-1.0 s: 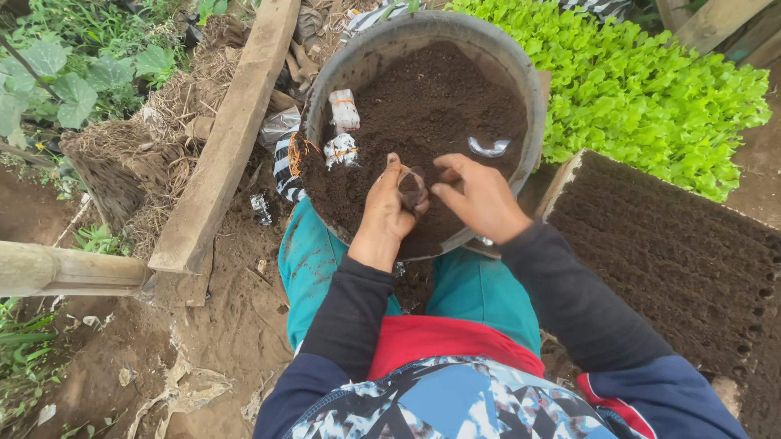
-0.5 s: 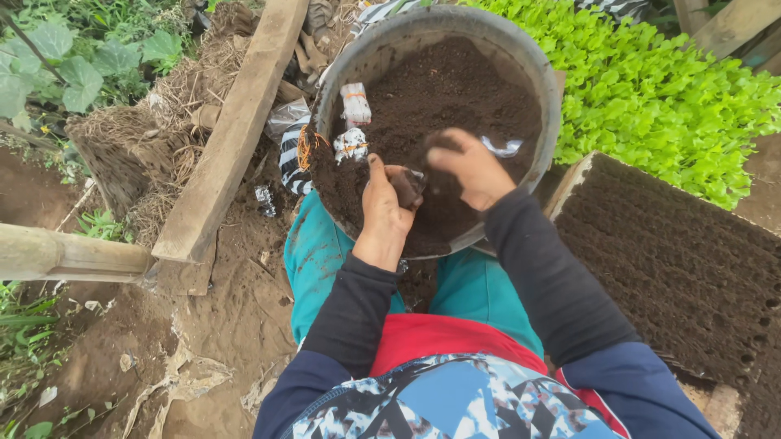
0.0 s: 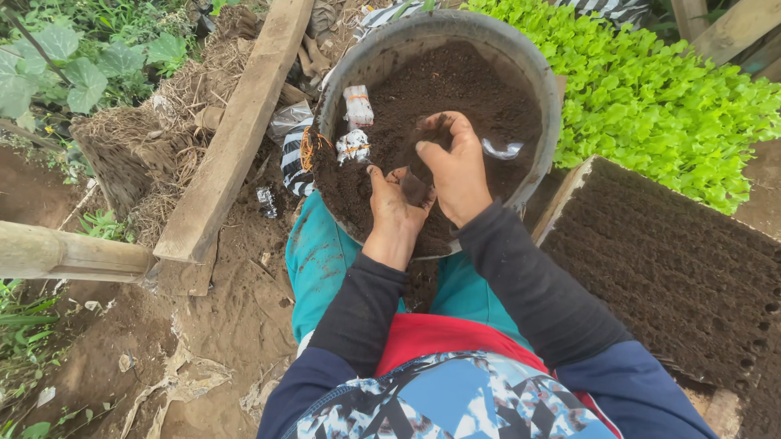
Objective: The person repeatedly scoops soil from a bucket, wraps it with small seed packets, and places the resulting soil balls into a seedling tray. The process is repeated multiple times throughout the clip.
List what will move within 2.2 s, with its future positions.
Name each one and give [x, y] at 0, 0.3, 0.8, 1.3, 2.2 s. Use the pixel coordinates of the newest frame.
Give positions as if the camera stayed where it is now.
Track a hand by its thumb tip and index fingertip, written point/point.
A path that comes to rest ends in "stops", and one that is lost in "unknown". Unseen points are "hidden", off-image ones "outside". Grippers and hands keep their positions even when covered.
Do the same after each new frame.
small soil-filled plastic seedling bag: [415, 188] [424, 177] [695, 271] [694, 393] hidden
left hand: [376, 164]/[402, 172] [383, 158]/[416, 164] [427, 177]/[431, 180] [453, 203]/[448, 211] [442, 192]/[444, 202]
right hand: [421, 146]/[428, 124] [418, 187]/[435, 162] [687, 279]/[714, 271] [685, 393]/[693, 392] [673, 264]/[671, 254]

